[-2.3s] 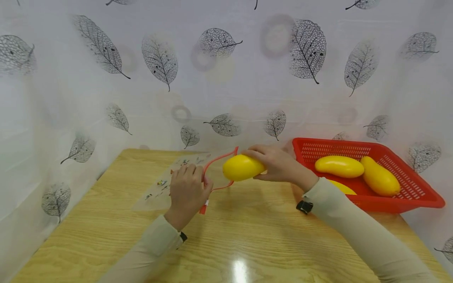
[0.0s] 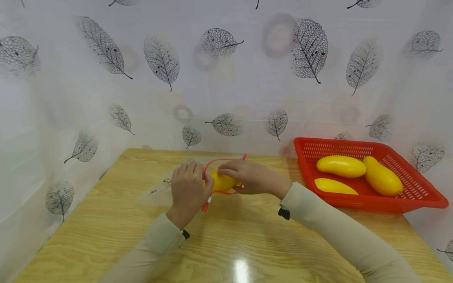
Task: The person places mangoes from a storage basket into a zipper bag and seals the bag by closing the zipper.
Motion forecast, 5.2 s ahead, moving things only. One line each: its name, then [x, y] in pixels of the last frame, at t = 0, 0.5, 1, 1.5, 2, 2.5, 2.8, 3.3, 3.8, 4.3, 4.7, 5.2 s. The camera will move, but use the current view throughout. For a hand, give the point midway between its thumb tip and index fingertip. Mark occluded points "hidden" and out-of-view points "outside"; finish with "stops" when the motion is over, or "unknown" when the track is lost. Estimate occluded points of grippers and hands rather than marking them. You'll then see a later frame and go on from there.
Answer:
yellow mango: [221, 181] [210, 188] [206, 189] [206, 189] [199, 181] [186, 185] [181, 190] [173, 184] stops
left hand: [203, 176] [200, 174] [199, 175] [198, 176] [186, 168] [176, 157] [185, 166] [204, 179] [206, 176] stops
right hand: [226, 182] [227, 186] [237, 181] [235, 173] [234, 153] [229, 140] [231, 143] [231, 144] [231, 148] [234, 151] [236, 153] [252, 155]

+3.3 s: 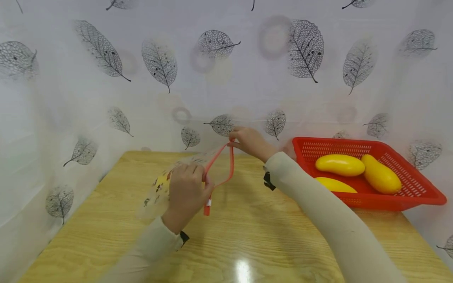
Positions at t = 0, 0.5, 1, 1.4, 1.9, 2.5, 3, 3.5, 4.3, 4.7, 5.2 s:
left hand: [203, 179] [204, 177] [204, 175] [204, 176] [204, 174] [204, 174] [204, 174] [204, 175] [201, 171] [199, 169] [196, 167]
right hand: [229, 144] [230, 149] [232, 152] [235, 153] [250, 155] [282, 148] [309, 148] [316, 160] [324, 176] [324, 180] [324, 184]

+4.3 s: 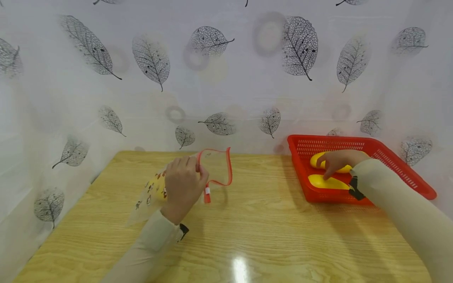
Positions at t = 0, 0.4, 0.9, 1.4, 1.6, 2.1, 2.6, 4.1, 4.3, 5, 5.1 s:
yellow mango: [329, 183] [329, 183] [329, 183] [329, 183] [329, 183] [329, 183] [327, 180] [324, 175] stops
right hand: [319, 174] [319, 178] [318, 181] [320, 183] [319, 183] [318, 183] [314, 182] [319, 171] stops

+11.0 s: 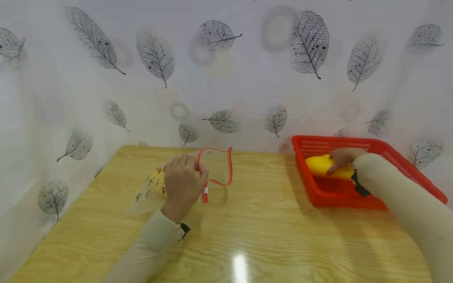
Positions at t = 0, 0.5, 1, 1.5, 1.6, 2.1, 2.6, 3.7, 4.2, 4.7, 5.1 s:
yellow mango: [330, 167] [330, 165] [330, 159] [330, 153] [329, 152] [325, 145] [312, 141] [284, 143] [272, 147] [260, 154] [250, 159]
right hand: [328, 166] [328, 164] [330, 160] [330, 154] [330, 153] [325, 145] [313, 142] [286, 144] [274, 147] [262, 154] [253, 159]

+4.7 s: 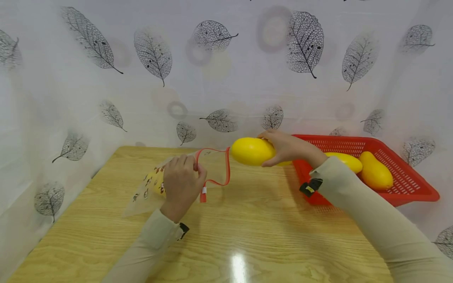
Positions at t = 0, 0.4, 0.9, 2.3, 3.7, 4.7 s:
yellow mango: [258, 153] [248, 158] [239, 163] [222, 170] [211, 181] [208, 186]
right hand: [260, 153] [250, 158] [242, 163] [229, 169] [227, 180] [225, 172]

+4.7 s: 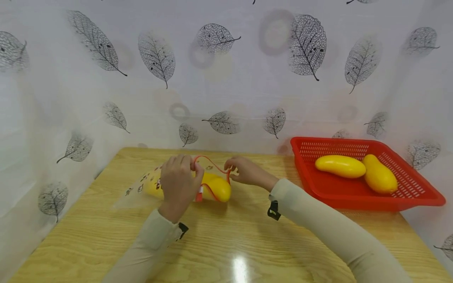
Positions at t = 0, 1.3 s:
clear zipper bag with red rim: [176, 182] [184, 168]
yellow mango: [210, 187] [207, 157]
left hand: [192, 168] [167, 153]
right hand: [227, 174] [223, 129]

